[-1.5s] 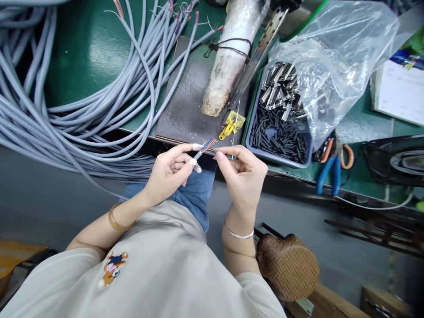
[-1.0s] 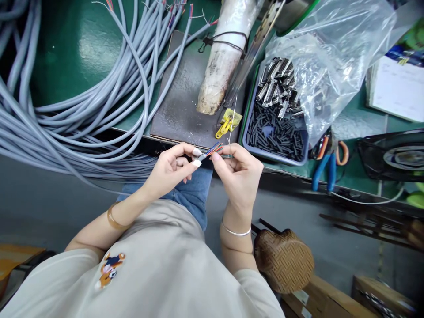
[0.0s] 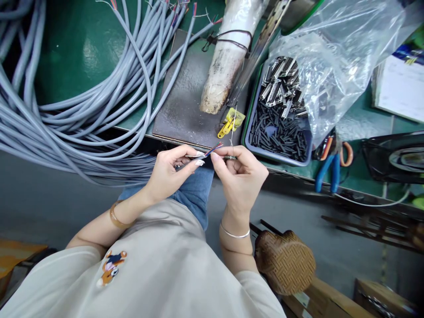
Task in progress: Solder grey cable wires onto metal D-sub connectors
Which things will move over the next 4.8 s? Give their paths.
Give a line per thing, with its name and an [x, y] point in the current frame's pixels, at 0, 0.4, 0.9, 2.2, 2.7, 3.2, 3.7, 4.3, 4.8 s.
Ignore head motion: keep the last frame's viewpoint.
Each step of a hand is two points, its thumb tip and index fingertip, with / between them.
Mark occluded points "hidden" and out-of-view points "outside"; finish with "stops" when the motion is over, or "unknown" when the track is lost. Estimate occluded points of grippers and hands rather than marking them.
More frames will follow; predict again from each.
left hand: [206, 164]/[202, 161] [209, 160]/[202, 159] [213, 166]/[199, 163] [209, 164]/[200, 162] [211, 164]/[200, 162] [205, 163]/[203, 163] [201, 164]/[206, 162] [207, 168]/[208, 168] [205, 169]/[208, 169]

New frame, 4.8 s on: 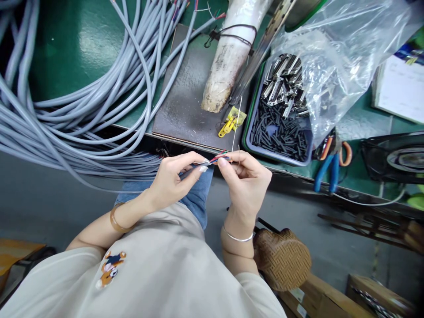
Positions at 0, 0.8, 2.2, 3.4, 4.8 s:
grey cable with coloured wire ends: [204, 164] [203, 163] [202, 168] [195, 161] [197, 165]
left hand: [206, 169]/[209, 169] [212, 170]/[212, 167] [213, 172]/[201, 172] [200, 161]/[195, 160] [205, 166]/[202, 164]
right hand: [217, 159]/[217, 159] [214, 166]/[211, 166] [227, 156]/[226, 177] [208, 160]/[207, 162] [212, 163]/[210, 168]

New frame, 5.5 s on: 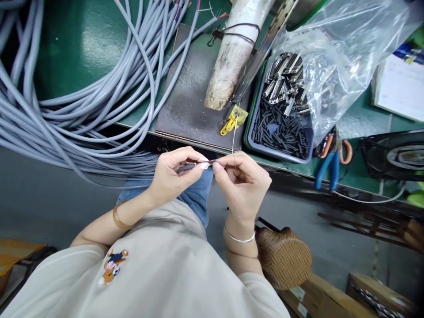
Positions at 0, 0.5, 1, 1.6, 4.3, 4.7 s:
grey cable with coloured wire ends: [201, 163] [199, 162] [168, 182] [173, 184] [216, 188] [144, 142]
left hand: [210, 166]/[208, 168] [206, 165]/[199, 166] [172, 185]/[169, 186] [175, 188]/[174, 186] [218, 190]/[215, 196] [151, 143]/[140, 142]
right hand: [214, 162]/[213, 167] [235, 156]/[231, 162] [226, 181]/[214, 173] [177, 190]/[182, 178] [298, 112]/[294, 110] [296, 112]/[290, 111]

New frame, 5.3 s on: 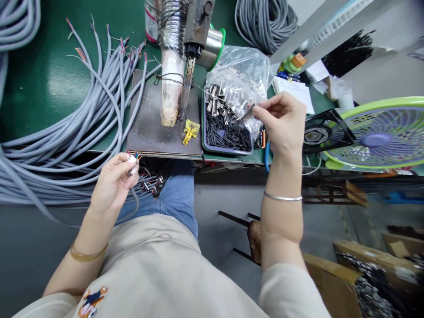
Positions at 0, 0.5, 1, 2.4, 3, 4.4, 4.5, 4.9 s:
grey cable with coloured wire ends: [132, 163] [168, 163] [171, 158] [174, 142] [174, 144] [169, 146] stops
metal D-sub connector: [248, 114] [200, 151] [193, 150] [187, 138] [184, 140] stops
left hand: [140, 164]/[132, 165] [177, 162]/[168, 163] [179, 159]/[171, 162] [181, 141]/[174, 145] [182, 143]/[174, 147] [179, 145]/[173, 148] stops
right hand: [251, 111]/[260, 110] [206, 155]/[212, 161] [198, 158]/[198, 160] [191, 146]/[191, 149] [191, 148]/[193, 151] [189, 148]/[191, 150] stops

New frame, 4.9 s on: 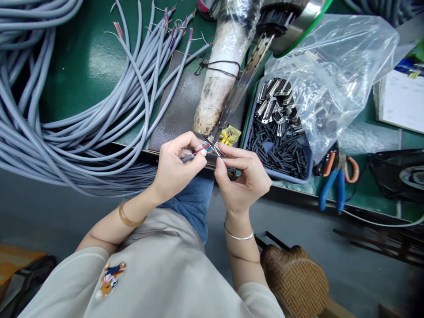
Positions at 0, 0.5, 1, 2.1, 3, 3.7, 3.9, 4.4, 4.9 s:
grey cable with coloured wire ends: [194, 155] [194, 154] [198, 158] [195, 155] [199, 160] [199, 166] [185, 181] [195, 168] [197, 155]
metal D-sub connector: [213, 148] [213, 149] [212, 150] [212, 146] [212, 152] [214, 159] [205, 181] [207, 164] [209, 150]
left hand: [205, 154]/[198, 158] [205, 155]/[199, 159] [206, 159]/[199, 161] [204, 156]/[198, 157] [209, 162]/[199, 163] [210, 171]/[197, 167] [196, 185]/[187, 179] [204, 172]/[192, 170] [211, 158]/[197, 157]
right hand: [217, 159]/[219, 164] [215, 160]/[215, 165] [218, 160]/[219, 163] [216, 158]/[218, 162] [218, 161]/[221, 165] [220, 172]/[223, 173] [229, 174]/[234, 177] [217, 174]/[218, 176] [217, 166]/[217, 170]

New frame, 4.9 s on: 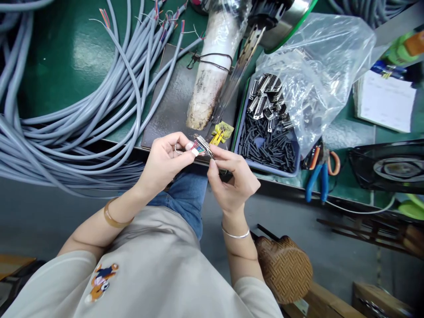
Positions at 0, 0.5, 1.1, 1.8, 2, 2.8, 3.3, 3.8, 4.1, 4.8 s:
left hand: [204, 154]/[190, 153] [202, 149]/[190, 150] [201, 149]/[190, 149] [200, 148]/[190, 148] [200, 149]/[190, 150] [202, 148]/[192, 148] [204, 148]/[192, 147] [208, 153]/[193, 153] [207, 152]/[194, 152] [207, 144]/[193, 146]
right hand: [210, 162]/[210, 166] [211, 158]/[212, 161] [209, 158]/[211, 163] [210, 155]/[210, 158] [209, 155]/[210, 160] [207, 152]/[208, 155] [208, 150]/[208, 153] [210, 154]/[211, 157] [207, 154]/[207, 156] [206, 149]/[207, 151]

